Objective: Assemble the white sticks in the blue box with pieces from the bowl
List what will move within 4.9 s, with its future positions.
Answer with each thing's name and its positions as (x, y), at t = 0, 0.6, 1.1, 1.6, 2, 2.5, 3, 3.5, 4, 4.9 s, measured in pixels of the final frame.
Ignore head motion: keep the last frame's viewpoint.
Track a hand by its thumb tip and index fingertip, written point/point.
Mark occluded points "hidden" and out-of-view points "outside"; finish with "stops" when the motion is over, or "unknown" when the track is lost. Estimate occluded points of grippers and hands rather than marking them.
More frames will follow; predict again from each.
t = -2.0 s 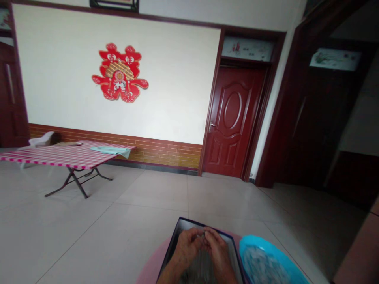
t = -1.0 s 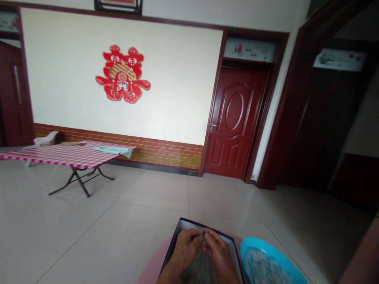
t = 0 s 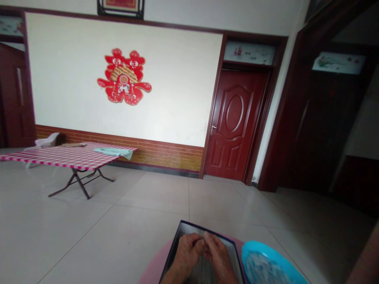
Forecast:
white translucent stick: (203, 239) (203, 239) (203, 239) (203, 239) (203, 240) (203, 238) (203, 239) (203, 238) (203, 239) (204, 250)
left hand: (204, 240)/(207, 250) (204, 240)/(207, 251) (203, 240)/(207, 250) (203, 241)/(207, 250) (203, 242)/(207, 250) (203, 241)/(207, 250) (202, 242)/(207, 251) (203, 241)/(207, 250) (203, 241)/(207, 251) (208, 246)/(213, 245)
right hand: (207, 233)/(202, 237) (205, 234)/(202, 238) (206, 235)/(202, 236) (206, 235)/(202, 236) (206, 235)/(202, 236) (206, 235)/(203, 234) (206, 236)/(203, 234) (206, 235)/(203, 234) (206, 235)/(202, 238) (216, 232)/(212, 246)

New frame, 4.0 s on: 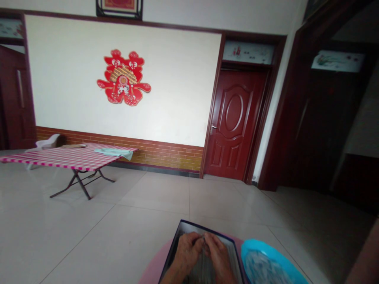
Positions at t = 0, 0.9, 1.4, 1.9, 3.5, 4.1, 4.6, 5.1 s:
white translucent stick: (203, 237) (204, 249) (200, 234) (189, 234) hidden hidden hidden hidden
small pale plastic piece: hidden hidden hidden hidden hidden (265, 274) (217, 230) (206, 234)
left hand: (203, 240)/(207, 249) (208, 244)/(213, 243) (206, 239)/(208, 231) (193, 223)/(186, 212) (202, 238)/(202, 238) (202, 240)/(203, 239) (202, 238)/(205, 237) (203, 241)/(210, 236)
right hand: (205, 234)/(202, 236) (215, 230)/(211, 244) (215, 230)/(207, 237) (194, 245)/(192, 248) outside/(260, 280) outside/(266, 283) (219, 227)/(218, 225) (210, 231)/(208, 234)

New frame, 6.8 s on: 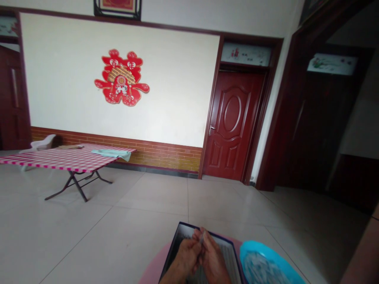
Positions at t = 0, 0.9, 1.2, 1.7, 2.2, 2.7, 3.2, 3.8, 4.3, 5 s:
white translucent stick: (199, 244) (199, 245) (199, 245) (200, 246) (201, 245) (199, 243) outside hidden hidden hidden
small pale plastic piece: (202, 235) (201, 237) (201, 237) (202, 238) (204, 238) (206, 238) outside hidden hidden hidden
left hand: (203, 240)/(202, 258) (199, 244)/(203, 258) (198, 244)/(204, 255) (200, 245)/(203, 244) (201, 245)/(204, 242) (200, 246)/(204, 243) outside outside outside (193, 277)/(196, 269)

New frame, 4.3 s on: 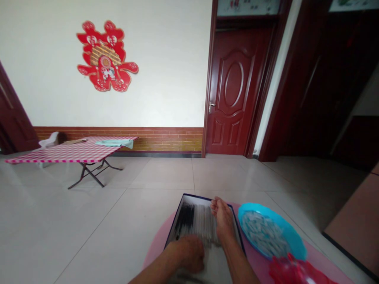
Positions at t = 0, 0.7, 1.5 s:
left hand: (202, 264)/(199, 264) (198, 232)/(201, 227) (197, 232)/(203, 225)

